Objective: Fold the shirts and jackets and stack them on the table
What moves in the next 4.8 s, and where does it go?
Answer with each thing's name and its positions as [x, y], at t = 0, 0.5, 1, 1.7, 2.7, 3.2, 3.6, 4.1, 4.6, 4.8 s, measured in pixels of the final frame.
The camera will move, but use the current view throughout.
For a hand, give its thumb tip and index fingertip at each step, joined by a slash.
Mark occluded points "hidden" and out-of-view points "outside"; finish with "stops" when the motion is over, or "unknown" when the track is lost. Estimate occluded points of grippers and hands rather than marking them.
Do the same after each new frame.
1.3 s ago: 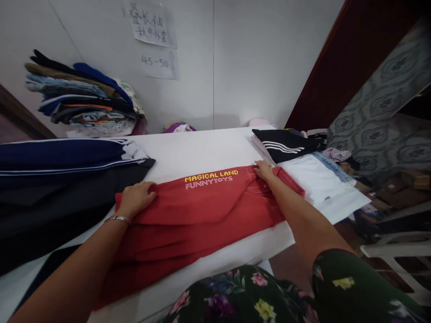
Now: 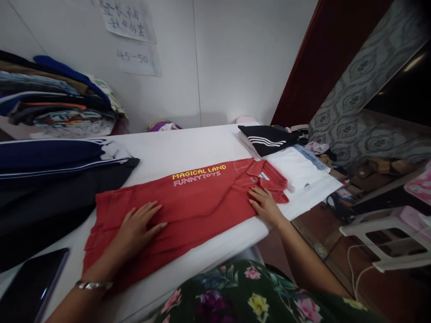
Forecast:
red long-sleeved polo shirt: [195, 209] [197, 208] [196, 208] [214, 203] [210, 207] [196, 213] [195, 212] [195, 208] stops
left hand: [162, 221]/[161, 206] [140, 233]/[140, 232] [140, 233]/[140, 232] [105, 240]/[107, 229] [105, 214]/[97, 214] [110, 202]/[104, 209] [120, 199]/[111, 193] [141, 212]/[155, 203] stops
right hand: [251, 200]/[247, 192] [241, 183]/[238, 180] [241, 183]/[237, 182] [221, 202]/[207, 194] [216, 212]/[206, 198] [206, 214]/[201, 197] [205, 214]/[200, 197] [232, 177]/[230, 169] [246, 161]/[249, 158] [251, 159]/[250, 160]

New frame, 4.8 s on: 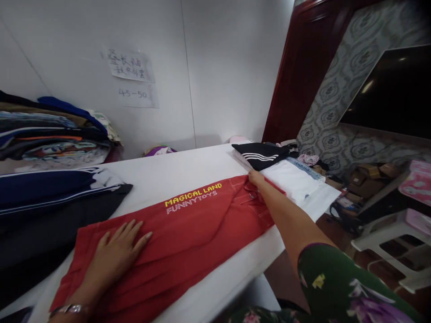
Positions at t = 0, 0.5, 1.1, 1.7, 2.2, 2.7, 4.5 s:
left hand: [131, 246]/[147, 235] [132, 246]/[148, 236] [143, 239]/[143, 225] [149, 209]/[148, 209] [151, 214]/[151, 213] [149, 215]/[144, 220] unknown
right hand: [248, 175]/[248, 176] [241, 178]/[240, 176] [212, 195]/[212, 191] stops

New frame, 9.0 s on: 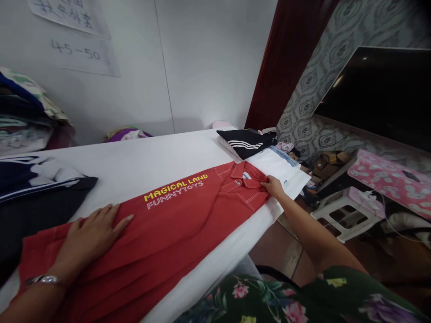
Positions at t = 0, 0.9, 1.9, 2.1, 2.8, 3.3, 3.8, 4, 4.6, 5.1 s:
red long-sleeved polo shirt: [181, 226] [181, 228] [182, 232] [183, 230] [189, 229] [189, 228] [195, 226] [193, 226] [184, 231] [182, 231]
left hand: [114, 225]/[128, 218] [118, 226]/[128, 216] [128, 220]/[124, 208] [129, 220]/[122, 209] [117, 273]/[117, 251] [109, 278]/[115, 263] [70, 317]/[74, 304] [105, 322]/[109, 301] [108, 311]/[114, 286] [142, 284]/[135, 258]
right hand: [262, 183]/[263, 182] [227, 187]/[227, 181] [201, 184]/[206, 177] [186, 201]/[188, 188] [187, 238]/[179, 223] [191, 237]/[179, 231] [188, 277]/[174, 258] [212, 255]/[199, 246] [254, 206]/[248, 200] [239, 200]/[238, 195]

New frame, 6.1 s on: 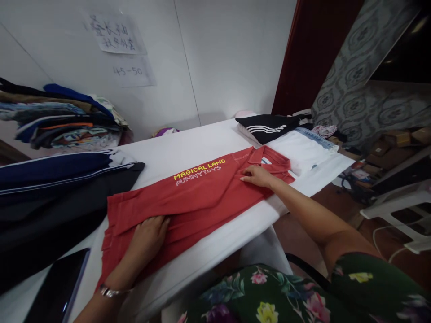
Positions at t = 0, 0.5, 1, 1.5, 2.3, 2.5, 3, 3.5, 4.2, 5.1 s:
left hand: [167, 219]/[167, 223] [162, 212]/[161, 216] [162, 213]/[162, 214] [161, 216]/[162, 218] [152, 207]/[157, 199] [159, 212]/[164, 204] [164, 218]/[171, 206] [165, 219]/[172, 207] stops
right hand: [240, 179]/[242, 177] [237, 176]/[238, 178] [234, 173]/[234, 174] [234, 173]/[232, 172] [228, 170]/[227, 169] [228, 172]/[226, 170] [234, 172]/[233, 169] [253, 172]/[253, 171] [244, 169]/[246, 170] [228, 176]/[225, 174]

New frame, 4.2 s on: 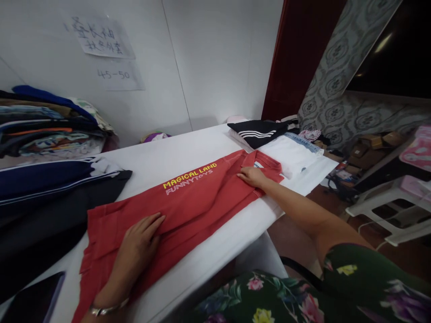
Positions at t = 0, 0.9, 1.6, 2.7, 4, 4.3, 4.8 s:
red long-sleeved polo shirt: [195, 210] [198, 210] [198, 209] [205, 205] [197, 210] [198, 210] [200, 210]
left hand: [156, 230]/[165, 218] [159, 230]/[166, 218] [155, 235]/[166, 216] [118, 260]/[110, 269] [137, 230]/[141, 221] [136, 229]/[141, 223] [132, 198]/[133, 197]
right hand: [238, 174]/[240, 175] [221, 182]/[219, 180] [219, 185]/[225, 191] [201, 239]/[189, 223] [212, 174]/[215, 165] [216, 174]/[220, 167] [217, 174]/[220, 168]

